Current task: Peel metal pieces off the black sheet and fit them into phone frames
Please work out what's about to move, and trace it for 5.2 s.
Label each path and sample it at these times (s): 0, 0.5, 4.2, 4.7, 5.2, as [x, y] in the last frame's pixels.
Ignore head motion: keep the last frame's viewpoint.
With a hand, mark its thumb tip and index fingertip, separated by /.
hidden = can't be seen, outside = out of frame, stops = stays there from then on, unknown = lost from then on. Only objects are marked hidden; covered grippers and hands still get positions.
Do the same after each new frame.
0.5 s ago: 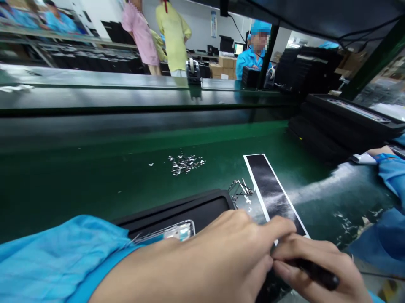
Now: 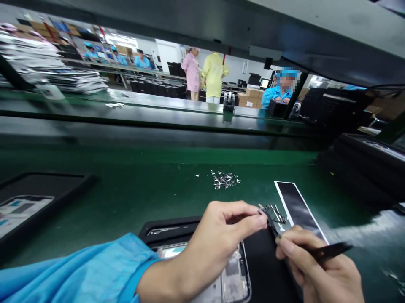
black tweezers: [313, 252] [269, 238] hidden hidden hidden
thin metal piece: [270, 221] [238, 235] hidden hidden hidden
left hand: [268, 218]/[270, 228] [232, 232]/[234, 248] [216, 238]/[218, 253] [213, 243]/[217, 248] [202, 248]/[211, 249]
right hand: [282, 241]/[277, 248] [244, 239]/[241, 242] unknown

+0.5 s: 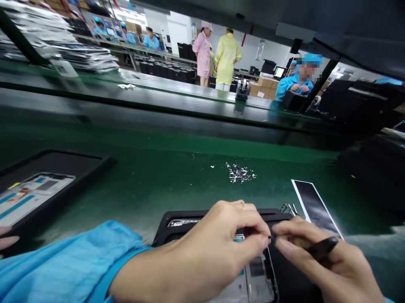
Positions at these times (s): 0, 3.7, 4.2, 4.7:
left hand: [265, 237]/[268, 255] [241, 237]/[240, 251] [236, 242]/[239, 247] [223, 245]/[232, 246]

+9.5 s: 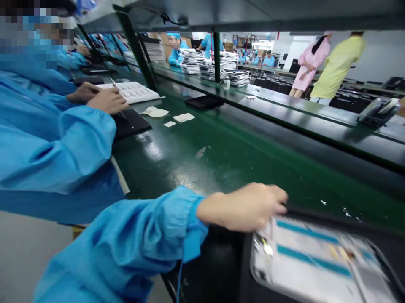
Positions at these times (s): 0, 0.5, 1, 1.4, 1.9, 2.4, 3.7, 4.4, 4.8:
black tray with phone frame: [335, 265] [233, 167] hidden hidden hidden hidden hidden hidden hidden

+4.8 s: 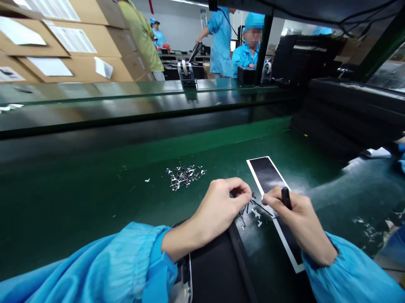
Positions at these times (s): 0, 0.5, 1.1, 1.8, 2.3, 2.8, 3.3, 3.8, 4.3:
black tweezers: [285, 199] [286, 203] [279, 215] [270, 207] [298, 222] [336, 277] outside [356, 284] [373, 301]
thin metal piece: [259, 205] [257, 202] [257, 213] [252, 203] [265, 215] [290, 236] [307, 260] [302, 248] [313, 278]
left hand: [249, 194]/[251, 202] [253, 199]/[256, 207] [254, 206]/[256, 217] [249, 201]/[253, 212] [269, 204]/[270, 204] [283, 241]/[290, 249] [305, 257]/[313, 278] [313, 245]/[305, 260] [310, 283]/outside
right hand: [262, 194]/[265, 207] [259, 201]/[260, 211] [260, 216]/[262, 226] [256, 204]/[257, 214] [264, 216]/[265, 229] [294, 248]/[288, 245] [320, 264]/[326, 283] [312, 263]/[307, 270] [334, 280]/[345, 302]

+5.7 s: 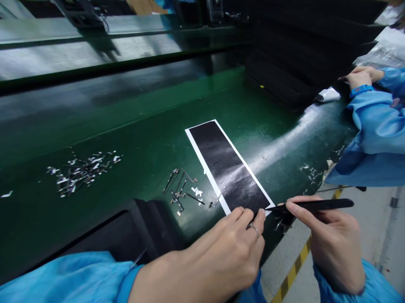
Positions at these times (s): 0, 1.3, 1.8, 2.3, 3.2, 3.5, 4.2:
black tweezers: [310, 205] [314, 207] [302, 206] [297, 207] [297, 208] [298, 208] [343, 230]
left hand: [249, 244]/[259, 232] [247, 241]/[258, 240] [249, 220]/[255, 220] [248, 224]/[257, 228] [249, 223]/[259, 229] [253, 223]/[258, 230] [254, 221]/[259, 226]
right hand: [288, 205]/[288, 206] [299, 203]/[296, 204] [285, 202]/[282, 204] [282, 205]/[280, 208] [281, 205]/[281, 207] [282, 206]/[282, 209] [301, 225]/[292, 222]

